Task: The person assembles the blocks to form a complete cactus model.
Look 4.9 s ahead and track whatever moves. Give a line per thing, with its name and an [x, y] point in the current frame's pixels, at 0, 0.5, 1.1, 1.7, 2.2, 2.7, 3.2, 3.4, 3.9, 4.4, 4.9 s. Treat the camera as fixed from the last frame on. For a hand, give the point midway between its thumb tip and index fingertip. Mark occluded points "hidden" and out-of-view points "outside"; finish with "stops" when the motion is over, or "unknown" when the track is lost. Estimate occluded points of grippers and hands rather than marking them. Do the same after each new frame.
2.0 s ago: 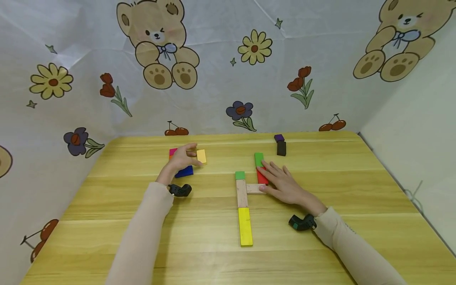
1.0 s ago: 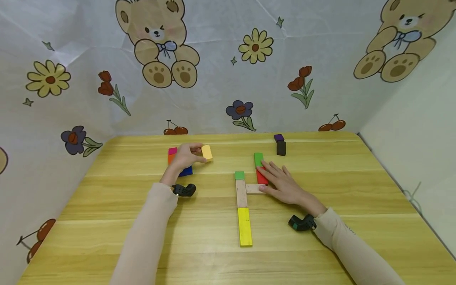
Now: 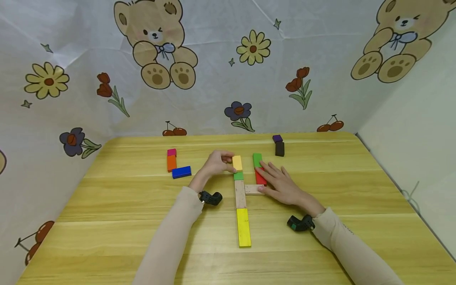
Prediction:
left hand: [239, 164] [239, 164] [239, 165] [240, 164] [246, 194] [248, 207] unknown

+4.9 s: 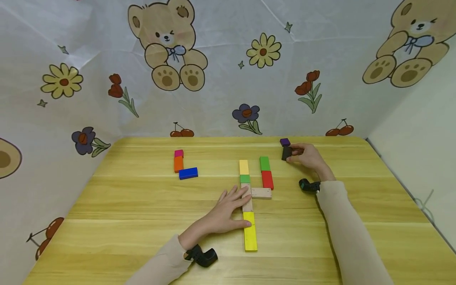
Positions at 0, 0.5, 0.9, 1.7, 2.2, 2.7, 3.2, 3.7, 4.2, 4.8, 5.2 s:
black block: [286, 153] [271, 139] [248, 140] [243, 151] stops
right hand: [292, 152] [275, 140] [253, 139] [247, 150] [247, 153] [247, 153] [248, 148] [271, 132] [290, 135] [289, 142] [283, 138]

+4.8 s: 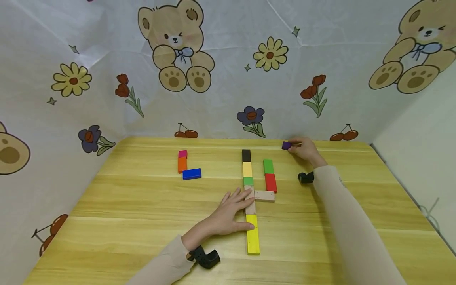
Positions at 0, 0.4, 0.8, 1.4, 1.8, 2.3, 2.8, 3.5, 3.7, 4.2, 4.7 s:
small purple block: [286, 146] [282, 142] [261, 133] [247, 142] [247, 144] stops
right hand: [293, 145] [288, 141] [266, 133] [252, 142] [252, 144] [252, 145] [252, 145] [262, 134] [271, 139] [276, 167] [273, 182]

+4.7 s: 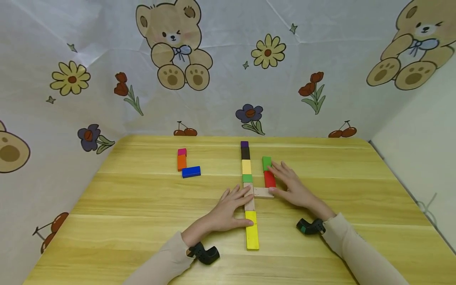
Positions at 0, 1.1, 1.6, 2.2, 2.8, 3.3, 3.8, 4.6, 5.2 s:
blue block: [191, 172] [191, 172] [191, 171] [192, 171] [194, 170] [221, 166] [232, 168] stops

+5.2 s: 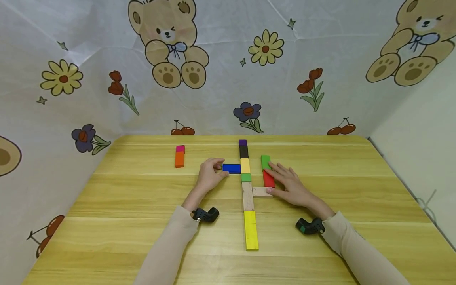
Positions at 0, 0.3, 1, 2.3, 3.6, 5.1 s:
orange block: [180, 160] [180, 160] [180, 160] [184, 160] [185, 160] [223, 156]
left hand: [229, 165] [207, 151] [182, 154] [183, 161] [184, 160] [224, 155]

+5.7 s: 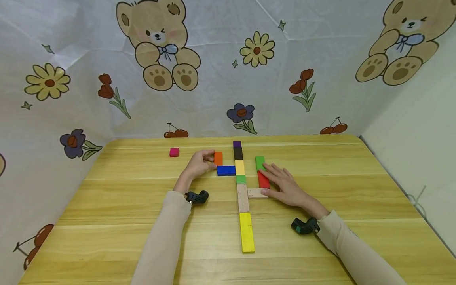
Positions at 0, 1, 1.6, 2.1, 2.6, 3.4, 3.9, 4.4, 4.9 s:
small pink block: [174, 152] [174, 152] [174, 152] [175, 152] [176, 152] [175, 151] [197, 141] [215, 145] [218, 147]
left hand: [218, 159] [212, 156] [174, 148] [175, 151] [175, 151] [173, 150] [197, 140] [215, 143] [219, 146]

